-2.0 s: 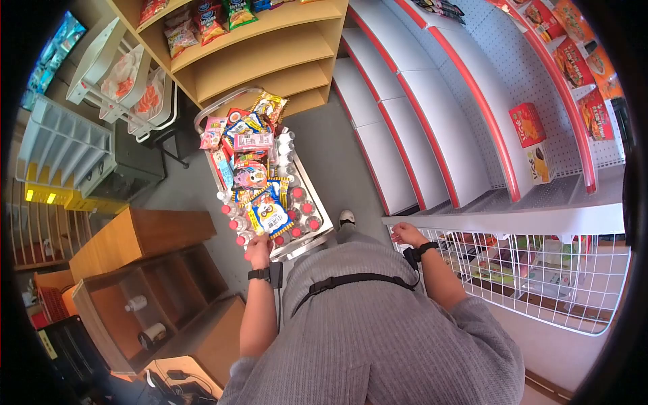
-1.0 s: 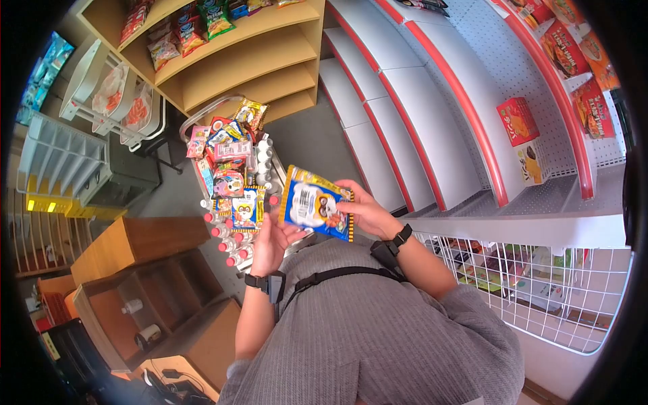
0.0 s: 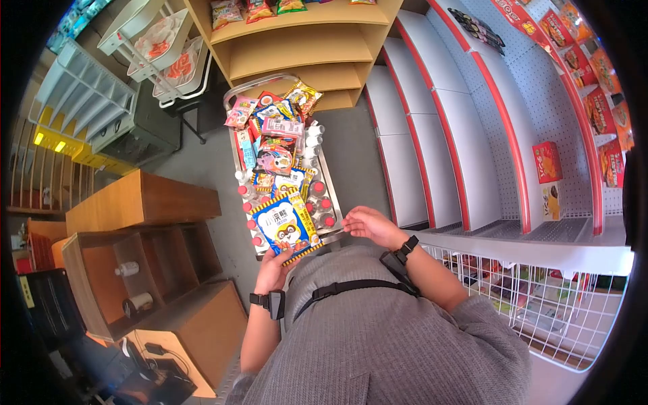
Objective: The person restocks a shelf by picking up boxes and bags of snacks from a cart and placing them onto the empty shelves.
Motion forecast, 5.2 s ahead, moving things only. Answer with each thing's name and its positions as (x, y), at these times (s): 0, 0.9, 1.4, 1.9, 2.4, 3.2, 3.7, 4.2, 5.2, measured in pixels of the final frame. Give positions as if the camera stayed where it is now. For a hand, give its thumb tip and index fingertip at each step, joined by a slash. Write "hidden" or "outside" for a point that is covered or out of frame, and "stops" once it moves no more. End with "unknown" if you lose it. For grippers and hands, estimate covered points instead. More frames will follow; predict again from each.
blue raccoon snack bag: (285, 227) (416, 147) (469, 162) (476, 187) (491, 190) (506, 210) (508, 207) (504, 200) (504, 200)
left hand: (288, 247)/(287, 237) (305, 210)/(310, 214) (353, 197)/(356, 201) (338, 212)/(342, 217) (348, 211)/(350, 218) (357, 213)/(358, 222) (356, 218)/(357, 225) (347, 210)/(350, 217) (292, 205)/(267, 193)
right hand: (352, 212)/(349, 216) (417, 166)/(418, 150) (466, 177)/(468, 171) (473, 195)/(471, 199) (497, 198)/(494, 201) (502, 217)/(513, 216) (501, 209)/(508, 217) (486, 201)/(491, 205) (411, 254)/(410, 255)

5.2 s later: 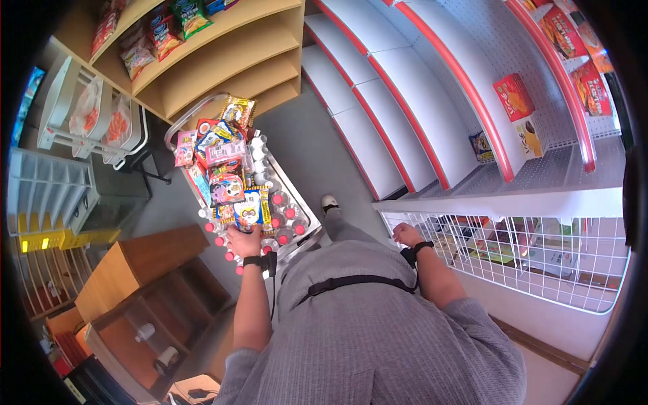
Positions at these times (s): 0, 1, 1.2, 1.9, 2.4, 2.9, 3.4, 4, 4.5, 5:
blue raccoon snack bag: (249, 209) (276, 212) (327, 193) (454, 143) (440, 141) (423, 139) (400, 136) (495, 50) (491, 56) (493, 59)
left hand: (258, 226)/(231, 224) (278, 231)/(276, 219) (329, 218)/(321, 199) (309, 217)/(312, 220) unknown
right hand: (394, 231)/(394, 232) (382, 209)/(380, 215) (374, 192)/(363, 198) (456, 144)/(461, 145) unknown

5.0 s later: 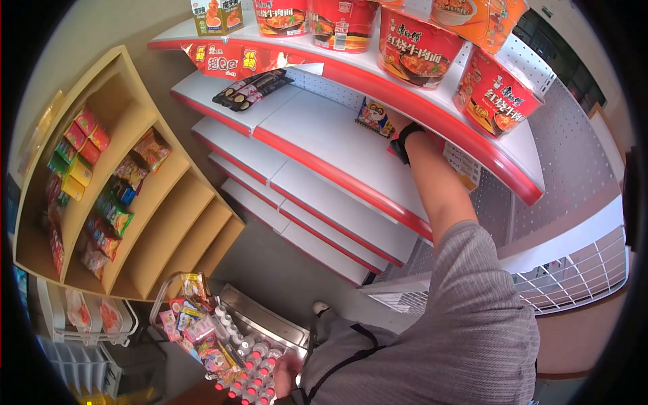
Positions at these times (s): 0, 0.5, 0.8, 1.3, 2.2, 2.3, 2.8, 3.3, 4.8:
blue raccoon snack bag: (376, 116) (362, 111) (378, 114) stops
red and black snack bag: (214, 356) (214, 356) (214, 356) (214, 356) (214, 356) (214, 356) (214, 356) (214, 356) (279, 354)
left hand: (285, 358)/(290, 355) (285, 364)/(292, 362) (280, 371)/(286, 369) (267, 376)/(272, 374) unknown
right hand: (385, 101)/(389, 96) (368, 113)/(368, 104) (331, 159)/(327, 152) (328, 309)/(326, 306) (336, 336)/(336, 337) (340, 336)/(340, 337) (339, 331)/(339, 333) (371, 334)/(371, 333) (268, 372)/(264, 365)

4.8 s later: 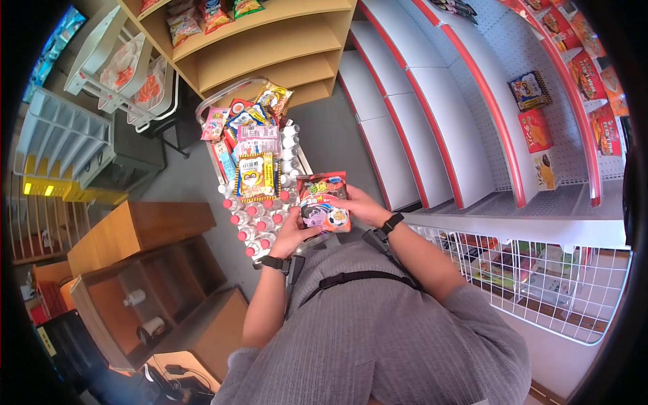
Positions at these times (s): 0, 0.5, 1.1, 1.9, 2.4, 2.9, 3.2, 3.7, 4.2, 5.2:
red and black snack bag: (324, 202) (364, 192) (370, 189) (357, 193) (395, 198) (433, 174) (445, 167) (465, 164) (430, 155) (430, 110)
yellow raccoon snack bag: (256, 176) (262, 171) (263, 180) (293, 207) (305, 194) (312, 170) (305, 173) (316, 187) (386, 163) (453, 107)
left hand: (317, 228)/(313, 207) (261, 186)/(241, 179) (262, 195)/(254, 188) (288, 213)/(291, 204) (291, 198)/(295, 185) (291, 181)/(294, 170) (287, 180)/(293, 168) (304, 198)/(314, 177) (363, 168)/(365, 163) (445, 108)/(458, 107)
right hand: (334, 200)/(328, 193) (383, 192)/(376, 183) (397, 187)/(387, 182) (378, 193)/(369, 189) (421, 203)/(412, 195) (467, 181)/(457, 170) (485, 177)/(475, 163) (493, 172)/(482, 160) (457, 156)/(448, 150) (486, 100)/(474, 111)

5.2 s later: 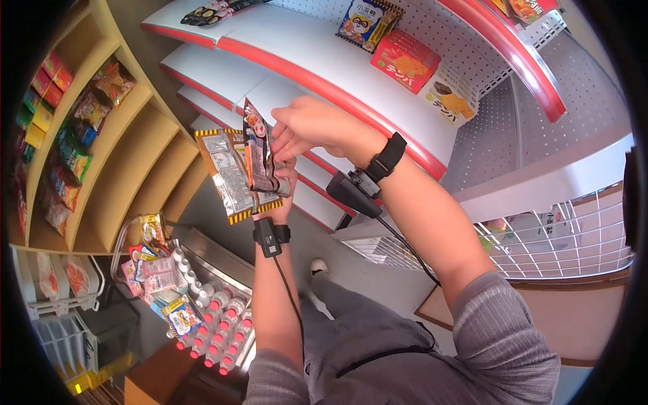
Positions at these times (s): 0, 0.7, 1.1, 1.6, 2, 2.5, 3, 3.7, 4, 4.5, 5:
red and black snack bag: (262, 150) (181, 225) (118, 326) (120, 349) (124, 375) (136, 388) (169, 367) (194, 276) (173, 329) (182, 393) (182, 357)
yellow raccoon snack bag: (231, 175) (173, 238) (126, 337) (129, 362) (121, 359) (121, 361) (161, 317) (193, 260) (187, 273) (178, 320) (188, 283)
left hand: (245, 162)/(260, 145) (180, 221)/(196, 190) (127, 316)/(128, 286) (129, 348)/(124, 320) (123, 343)/(124, 314) (124, 346)/(125, 318) (175, 301)/(194, 275) (209, 233)/(229, 207) (197, 255)/(212, 248) (195, 306)/(210, 306) (181, 280)/(200, 270)
right hand: (275, 110)/(277, 137) (273, 124)/(257, 136) (204, 223)/(204, 230) (195, 199)/(192, 217) (251, 159)/(211, 175) (365, 281)/(363, 273) (280, 278)/(270, 270) (242, 246)/(249, 234) (241, 258)/(241, 253) (234, 285)/(225, 277) (200, 245)/(228, 224)

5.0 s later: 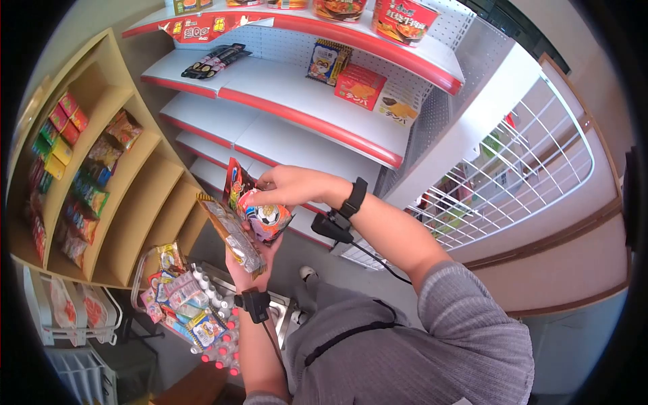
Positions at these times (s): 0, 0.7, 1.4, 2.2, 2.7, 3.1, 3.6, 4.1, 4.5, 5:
red and black snack bag: (257, 202) (293, 56) (289, 52) (283, 46) (290, 45) (297, 52) stops
yellow raccoon snack bag: (233, 236) (215, 215) (208, 244) (213, 248) (224, 246) (253, 227) (258, 215) (273, 146) (320, 72) (318, 76)
left hand: (227, 235)/(241, 224) (215, 215)/(227, 212) (209, 245)/(217, 239) (215, 249)/(224, 243) (224, 244)/(232, 237) (251, 241)/(243, 228) (244, 241)/(241, 229) (242, 243)/(252, 236) (243, 271)/(251, 268) (246, 278)/(253, 275)
right hand: (251, 191)/(259, 194) (295, 58)/(304, 54) (293, 58)/(306, 59) (281, 66)/(281, 57) (286, 67)/(285, 64) (235, 176)/(224, 169) (257, 194)/(241, 186) (281, 135)/(269, 128) (324, 63)/(318, 58) (323, 64)/(317, 60)

